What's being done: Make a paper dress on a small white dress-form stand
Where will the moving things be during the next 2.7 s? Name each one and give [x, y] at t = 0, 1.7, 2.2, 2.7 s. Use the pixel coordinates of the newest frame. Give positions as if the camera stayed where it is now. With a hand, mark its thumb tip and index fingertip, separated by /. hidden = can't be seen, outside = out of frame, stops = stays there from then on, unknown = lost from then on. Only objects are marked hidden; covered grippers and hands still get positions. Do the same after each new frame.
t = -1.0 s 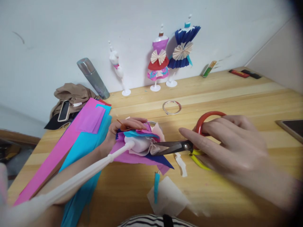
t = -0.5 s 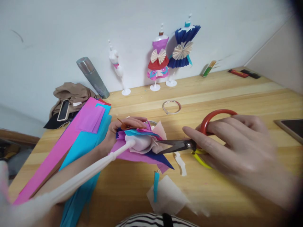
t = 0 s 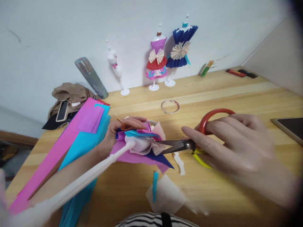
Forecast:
left hand: [126, 136]/[141, 130] [133, 148]/[143, 133] [132, 141]/[136, 131] [133, 139]/[146, 134]
right hand: [197, 135]/[184, 131] [195, 136]/[184, 138] [200, 142]/[188, 139] [200, 138]/[186, 136]

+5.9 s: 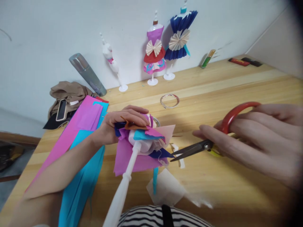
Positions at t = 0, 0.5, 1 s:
scissors with red and yellow handles: [214, 144] [221, 136] hidden
right hand: [219, 134]/[196, 136] [218, 120]/[204, 118] unknown

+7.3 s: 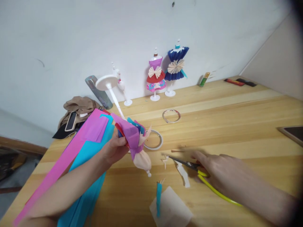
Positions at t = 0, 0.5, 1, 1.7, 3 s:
white dress form with purple, red and navy layered paper dress: [134, 137] [134, 148] [150, 159] [137, 135] [160, 91]
scissors with red and yellow handles: [201, 170] [200, 172] [198, 175] stops
left hand: [130, 142]/[134, 129] [131, 155]/[139, 139] [148, 165]/[150, 158] [114, 106]/[127, 128] [162, 118]/[158, 122]

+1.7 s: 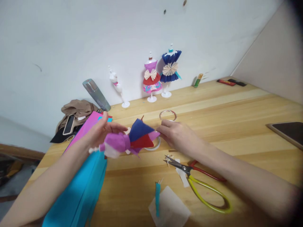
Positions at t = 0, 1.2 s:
white dress form with purple, red and navy layered paper dress: [134, 137] [155, 93]
left hand: [111, 109]/[125, 129] [158, 119]/[154, 123]
right hand: [161, 131]/[159, 136] [149, 121]/[162, 126]

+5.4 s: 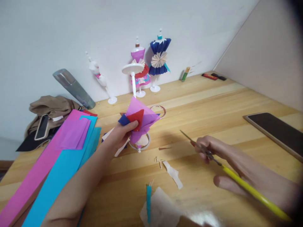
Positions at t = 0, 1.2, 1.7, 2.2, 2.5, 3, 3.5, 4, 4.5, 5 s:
scissors with red and yellow handles: [219, 164] [173, 135] [173, 135] [173, 134] [173, 134] [174, 134] [175, 135] stops
right hand: [197, 166]/[195, 155] [159, 142]/[162, 128] [157, 140]/[165, 131] [157, 140]/[158, 126] [159, 135]/[160, 124] [159, 134]/[167, 133] [159, 136]/[172, 136] [159, 139]/[169, 136] [160, 134]/[177, 139] [159, 137]/[175, 138]

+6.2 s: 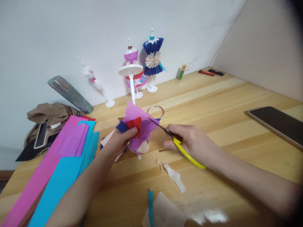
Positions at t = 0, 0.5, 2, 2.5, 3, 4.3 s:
white dress form with purple, red and navy layered paper dress: [138, 124] [138, 125] [144, 130] [145, 129] [147, 131] [148, 132]
left hand: [139, 128]/[138, 124] [140, 129]/[139, 123] [148, 135]/[147, 130] [148, 135]/[147, 131] [149, 137]/[148, 132] [150, 138]/[148, 134]
right hand: [159, 138]/[175, 141] [157, 141]/[173, 141] [157, 141]/[168, 143] [161, 142]/[171, 143] [159, 143]/[168, 143] [159, 140]/[165, 144]

